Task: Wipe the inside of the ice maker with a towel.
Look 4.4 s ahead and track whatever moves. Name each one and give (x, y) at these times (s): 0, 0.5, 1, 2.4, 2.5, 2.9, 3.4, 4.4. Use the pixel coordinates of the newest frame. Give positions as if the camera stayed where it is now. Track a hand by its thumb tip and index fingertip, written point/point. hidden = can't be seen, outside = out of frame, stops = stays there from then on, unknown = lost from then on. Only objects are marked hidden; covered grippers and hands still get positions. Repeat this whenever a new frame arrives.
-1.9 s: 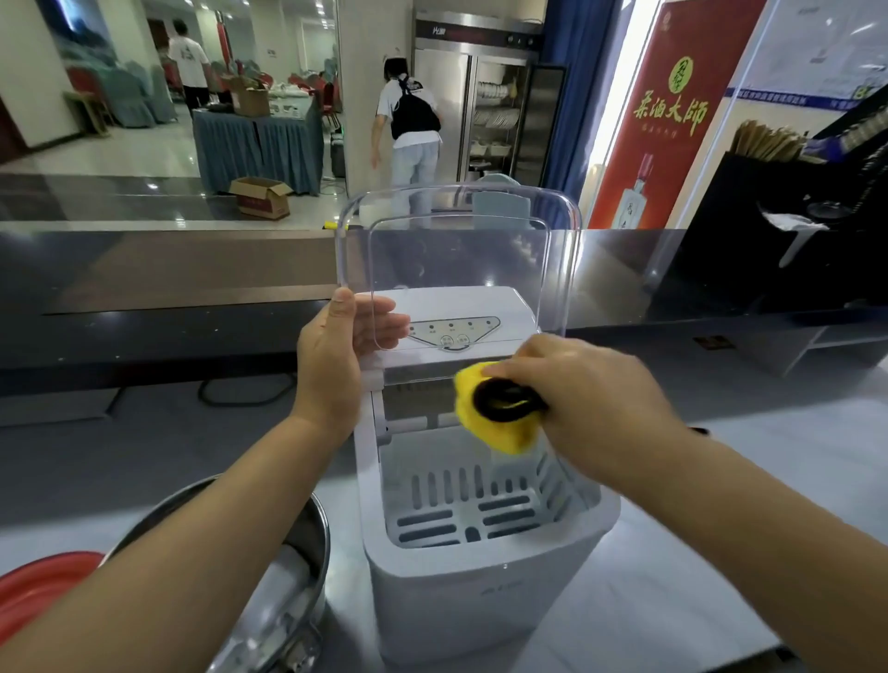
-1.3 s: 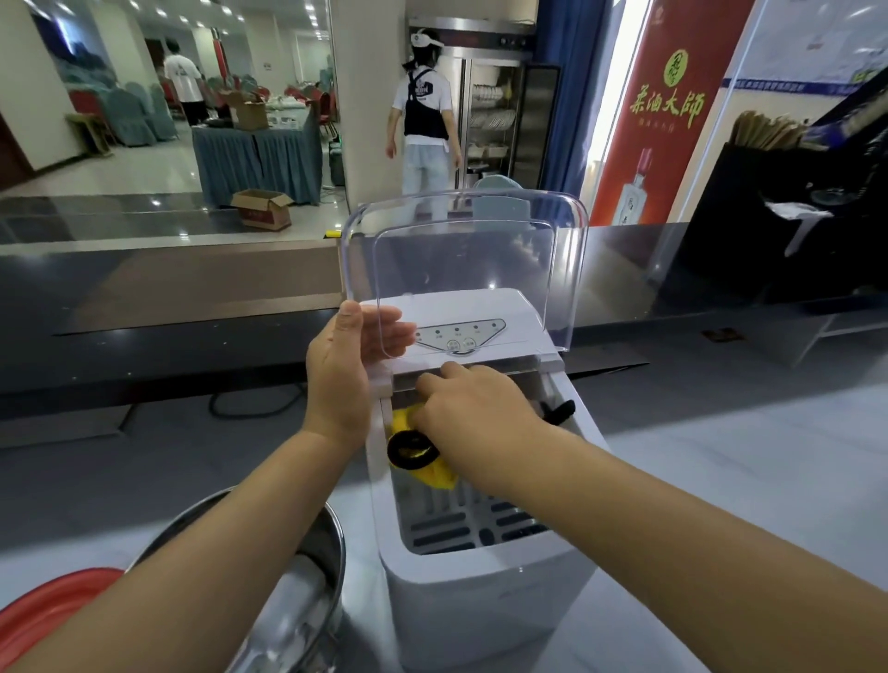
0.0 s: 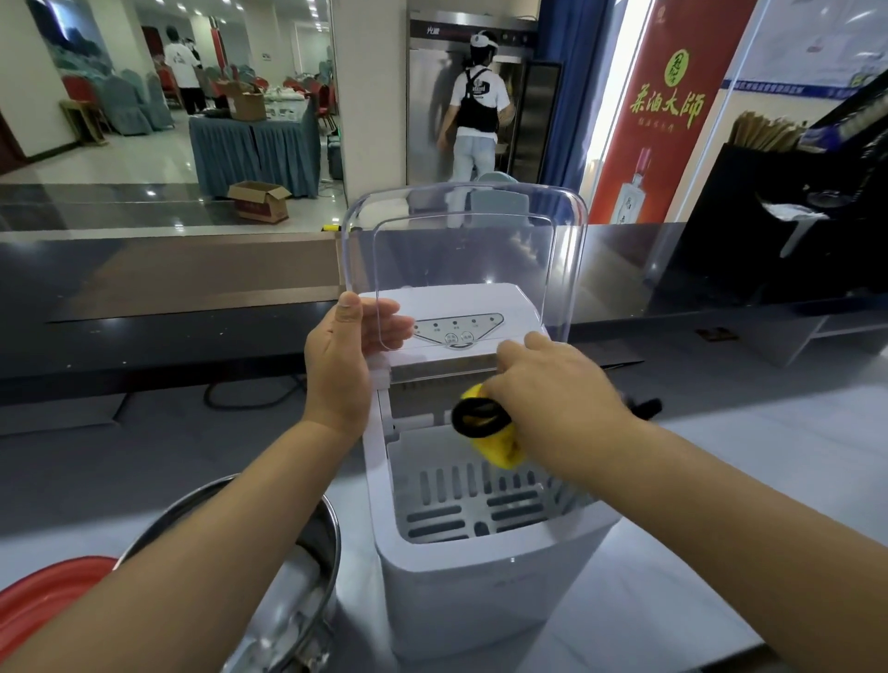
yellow and dark gray towel: (491, 425) (435, 481) (437, 506) (553, 498) (544, 488) (537, 492) (509, 477) (496, 470)
left hand: (345, 296)/(394, 309) (343, 297)/(394, 310) (345, 297)/(394, 313) (401, 426)/(398, 479) (401, 426)/(398, 479) (403, 425)/(398, 480) (398, 427)/(396, 482) (399, 423)/(392, 471)
right hand: (499, 417)/(481, 405) (449, 476)/(402, 458) (472, 493)/(466, 509) (539, 477)/(544, 480) (531, 449)/(530, 453) (533, 460)/(522, 457) (527, 447)/(504, 455) (553, 480)/(540, 483)

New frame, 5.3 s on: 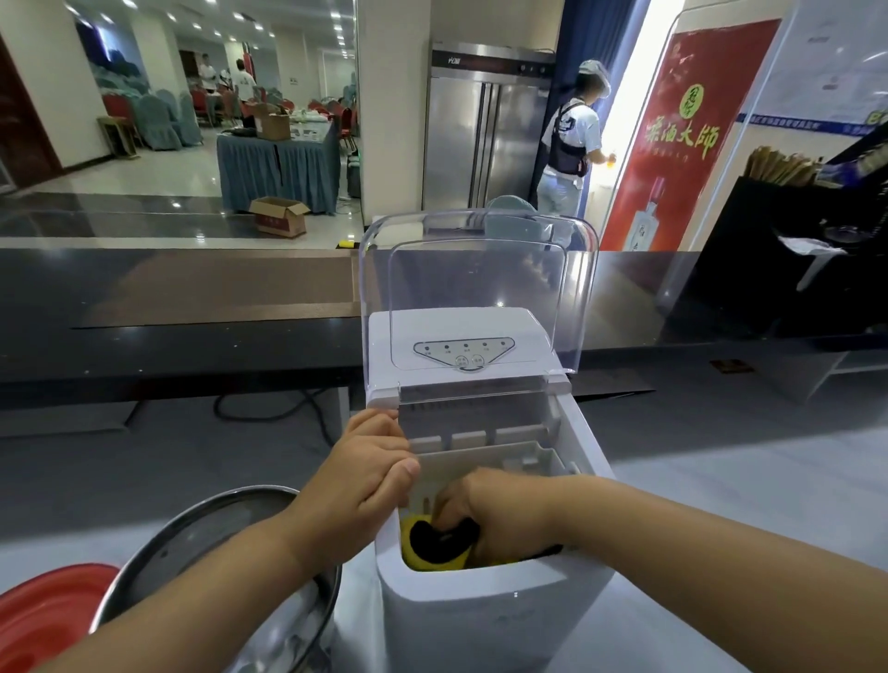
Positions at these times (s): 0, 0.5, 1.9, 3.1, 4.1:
yellow and dark gray towel: (441, 543) (497, 547) (442, 540) (596, 425) (693, 429)
left hand: (408, 444)/(401, 496) (408, 445)/(398, 497) (417, 446)/(439, 464) (568, 413)/(572, 365) (651, 379)/(660, 387)
right hand: (454, 552)/(453, 552) (512, 525)/(485, 543) (454, 555)/(456, 552) (615, 395)/(584, 372) (761, 411)/(711, 380)

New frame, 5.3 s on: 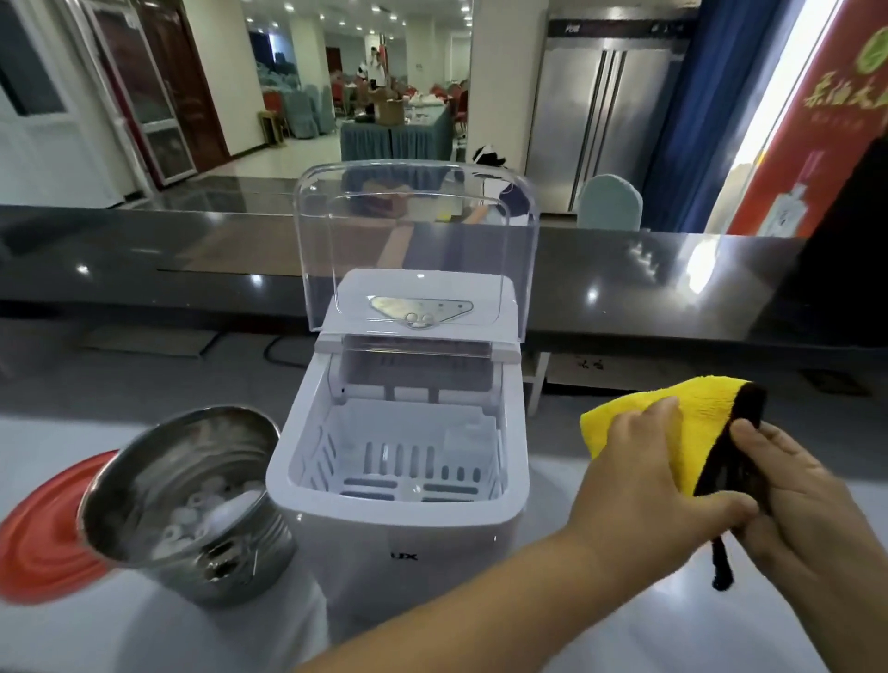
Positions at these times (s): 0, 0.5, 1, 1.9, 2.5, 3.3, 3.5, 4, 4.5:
yellow and dark gray towel: (690, 433) (691, 444) (632, 443) (552, 410) (564, 506) (449, 433) (461, 413) (483, 409) (513, 407)
left hand: (751, 494)/(685, 390) (659, 402)/(670, 365) (573, 352)/(601, 378) (503, 356)/(520, 369) (474, 403)/(473, 405) (275, 298)/(277, 278) (294, 300)/(309, 294) (318, 321)/(321, 290) (315, 317)/(323, 290)
right hand: (728, 407)/(727, 415) (730, 409)/(711, 389) (665, 355)/(664, 355) (538, 475)/(549, 371) (681, 307)/(636, 340) (430, 323)/(433, 360) (371, 349)/(378, 373) (344, 402)/(354, 379) (392, 404)/(421, 380)

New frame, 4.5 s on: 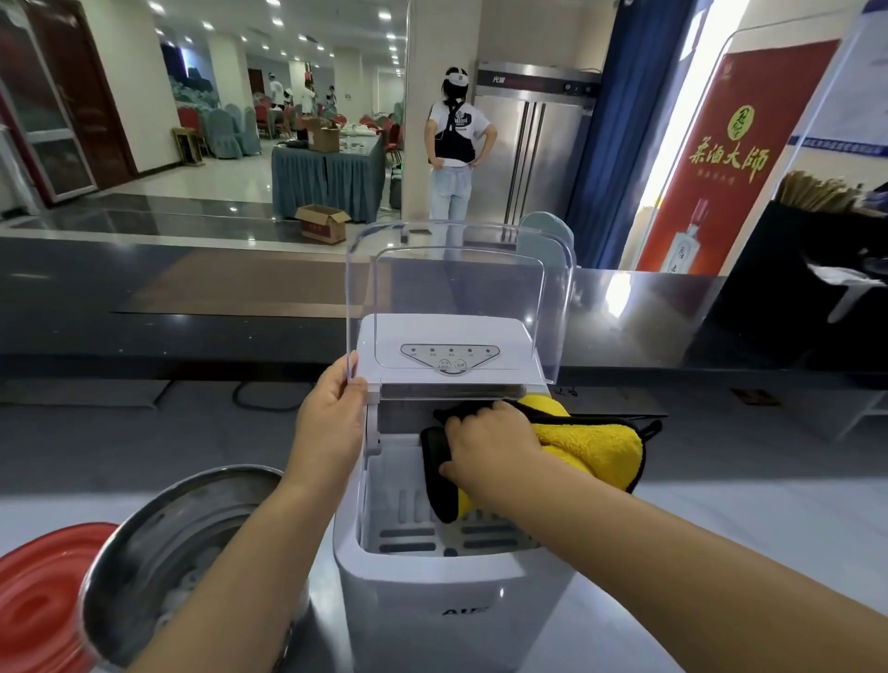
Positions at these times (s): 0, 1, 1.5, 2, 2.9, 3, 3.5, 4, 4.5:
yellow and dark gray towel: (552, 447) (531, 460) (517, 468) (539, 481) (567, 520) (569, 529) (584, 558) (656, 534) (743, 564)
left hand: (361, 371)/(361, 341) (363, 372)/(360, 347) (356, 377)/(358, 352) (360, 371)/(360, 349) (360, 371)/(362, 347) (359, 371)/(361, 347) (321, 378)/(326, 359) (628, 444)/(621, 413) (754, 419)/(763, 400)
right hand: (433, 452)/(455, 425) (397, 436)/(373, 427) (382, 449)/(365, 454) (437, 478)/(401, 480) (499, 480)/(508, 472) (497, 487)/(506, 479) (505, 489)/(527, 511) (677, 378)/(639, 379) (817, 411)/(781, 389)

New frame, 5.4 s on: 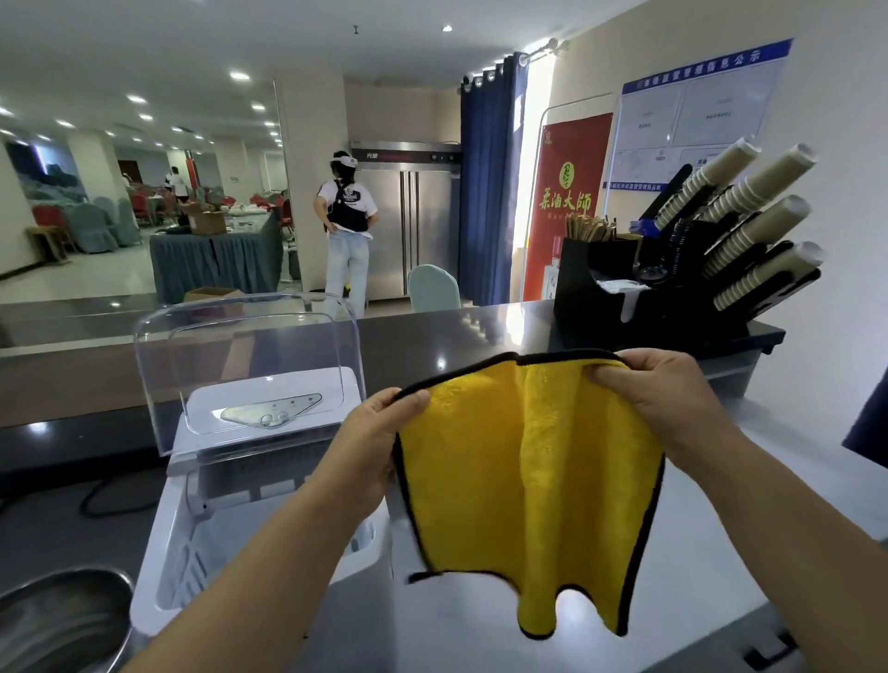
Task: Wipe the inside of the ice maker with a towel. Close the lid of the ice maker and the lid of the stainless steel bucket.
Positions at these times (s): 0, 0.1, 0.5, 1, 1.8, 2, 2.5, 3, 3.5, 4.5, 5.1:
yellow and dark gray towel: (527, 479) (529, 481) (521, 508) (490, 531) (473, 528) (477, 527) (502, 477) (513, 610) (501, 611) stops
left hand: (433, 393)/(436, 400) (418, 383)/(424, 385) (474, 400)/(485, 400) (487, 414)/(502, 414) (467, 403)/(484, 415) (458, 397)/(475, 411) (457, 395)/(464, 411) (492, 597)/(489, 610) (446, 550)/(448, 566) (495, 480)/(494, 471) (216, 497)/(224, 492)
right hand: (585, 367)/(588, 371) (594, 378)/(616, 398) (538, 403)/(578, 427) (501, 419)/(513, 400) (532, 491)/(489, 440) (527, 493)/(498, 445) (559, 414)/(550, 405) (609, 596)/(599, 593) (540, 551)/(539, 547) (495, 470)/(480, 478) (259, 448)/(231, 464)

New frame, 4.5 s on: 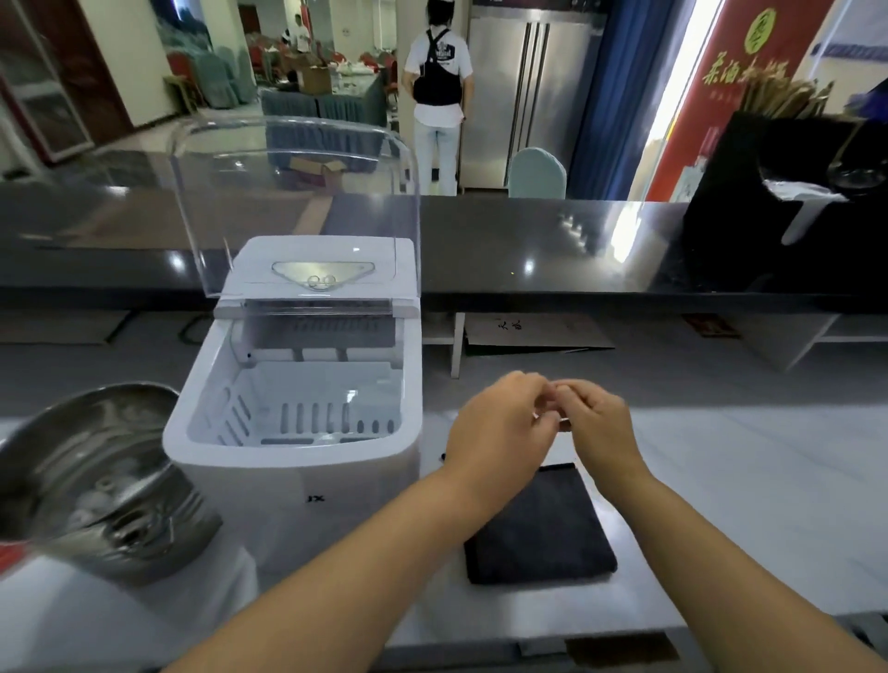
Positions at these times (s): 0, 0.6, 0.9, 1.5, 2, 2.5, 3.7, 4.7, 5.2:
clear plastic ice maker lid: (300, 211) (300, 211) (300, 211) (298, 210) (330, 284) (320, 377) (314, 365) stops
round red bucket lid: (8, 558) (8, 558) (8, 558) (8, 558) (8, 558) (8, 558) (8, 558) outside outside
left hand: (554, 402)/(557, 393) (229, 348)/(238, 344) (102, 321)/(124, 317) (131, 240)/(191, 260) (116, 293)/(176, 296) (129, 342)/(169, 327) outside outside outside
right hand: (558, 391)/(538, 395) (282, 306)/(251, 317) (293, 277)/(261, 277) (390, 236)/(388, 232) (442, 293)/(389, 306) (426, 356)/(380, 356) outside outside outside

